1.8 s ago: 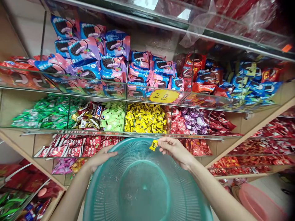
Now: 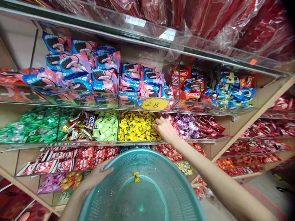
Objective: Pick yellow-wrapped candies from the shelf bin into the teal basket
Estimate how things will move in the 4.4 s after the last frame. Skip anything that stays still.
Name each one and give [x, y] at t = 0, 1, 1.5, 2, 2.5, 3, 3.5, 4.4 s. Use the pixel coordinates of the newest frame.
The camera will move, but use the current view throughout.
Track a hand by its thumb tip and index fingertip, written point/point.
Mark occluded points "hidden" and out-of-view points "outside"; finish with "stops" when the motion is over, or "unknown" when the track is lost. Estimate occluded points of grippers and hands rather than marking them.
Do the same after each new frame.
teal plastic basket: [141, 196] [141, 203] [141, 203] [140, 199] [140, 196] [141, 198] [141, 199] [141, 197]
yellow-wrapped candy: hidden [141, 164] [138, 175] [141, 176] [141, 175] [141, 175] [142, 177] [141, 175]
yellow-wrapped candy: hidden hidden hidden hidden hidden [148, 129] [134, 176] [131, 174]
right hand: [154, 128]/[155, 130] [150, 174]/[143, 172] [145, 173]/[143, 177] [147, 182]/[143, 178] [145, 132]/[144, 131] [149, 128]/[149, 130] [137, 171]/[134, 172] [141, 133]/[141, 136]

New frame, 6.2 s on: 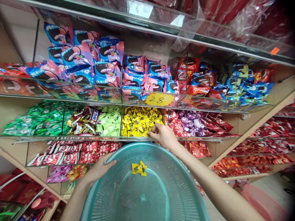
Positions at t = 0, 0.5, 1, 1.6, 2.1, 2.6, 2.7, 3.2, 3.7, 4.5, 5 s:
yellow-wrapped candy: hidden [155, 132] [142, 160] [147, 168] [147, 169] [147, 169] [147, 169] hidden hidden hidden hidden
yellow-wrapped candy: hidden hidden hidden hidden [153, 128] [154, 128] [155, 128] [146, 166] [145, 166] hidden hidden
right hand: [149, 133]/[153, 134] [158, 131]/[157, 134] [145, 155]/[143, 158] [150, 163]/[149, 164] [154, 125]/[155, 129] [156, 125]/[157, 130] [156, 125]/[158, 131] [148, 162]/[150, 168] [146, 152]/[150, 161] [138, 132]/[138, 133] [143, 130]/[143, 134]

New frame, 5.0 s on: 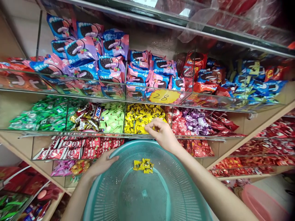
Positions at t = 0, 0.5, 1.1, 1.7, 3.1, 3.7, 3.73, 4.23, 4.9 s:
teal plastic basket: [145, 189] [145, 189] [145, 188] [145, 188] [144, 184] [143, 183] [143, 183] [144, 181] [144, 181]
yellow-wrapped candy: [143, 130] [141, 163] [139, 161] [139, 160] hidden hidden hidden hidden hidden
left hand: [122, 155]/[123, 150] [122, 155]/[123, 151] [122, 155]/[124, 150] [122, 155]/[123, 151] [120, 156]/[122, 153] [122, 136]/[125, 135] [126, 135]/[128, 134] [133, 126]/[131, 127] [134, 119]/[133, 121]
right hand: [146, 127]/[146, 131] [143, 159]/[142, 161] [139, 156]/[140, 156] [149, 131]/[152, 136] [165, 156]/[163, 153] [175, 158]/[172, 152] [175, 159]/[172, 152] [176, 160]/[175, 153] [177, 161]/[174, 154]

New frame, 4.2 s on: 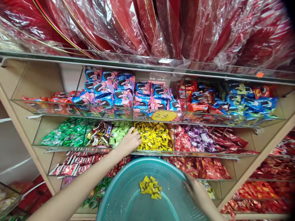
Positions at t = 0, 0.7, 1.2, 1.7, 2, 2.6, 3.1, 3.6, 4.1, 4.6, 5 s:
teal plastic basket: [152, 205] [152, 205] [153, 205] [151, 208] [151, 209] [151, 210] [147, 213] [146, 214] [147, 213] [145, 211] [146, 211]
left hand: [140, 142]/[138, 143] [141, 135]/[139, 137] [75, 138]/[73, 137] [78, 140]/[79, 129] [141, 175]/[142, 161] [148, 158]/[146, 160] [138, 154]/[138, 160] [139, 156]/[138, 163] [138, 159]/[138, 166] stops
right hand: [186, 181]/[184, 173] [187, 181]/[183, 173] [186, 182]/[184, 174] [187, 182]/[183, 173] [187, 181]/[183, 171] [184, 180]/[180, 169] [177, 178]/[173, 167] [175, 179]/[173, 169] [173, 172]/[169, 167] [145, 137]/[143, 132] [145, 136]/[144, 136]

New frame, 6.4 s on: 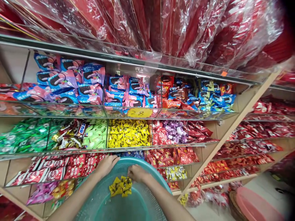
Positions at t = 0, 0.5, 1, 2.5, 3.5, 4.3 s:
teal plastic basket: [124, 206] [123, 206] [122, 205] [122, 210] [122, 209] [120, 212]
yellow-wrapped candy: hidden hidden [140, 142] [125, 180] hidden hidden
yellow-wrapped candy: hidden hidden hidden hidden [132, 141] [116, 183]
right hand: [130, 175]/[129, 179] [126, 170]/[129, 173] [143, 143]/[141, 142] [128, 177]/[127, 180] [133, 141]/[131, 141] [120, 175]/[117, 176]

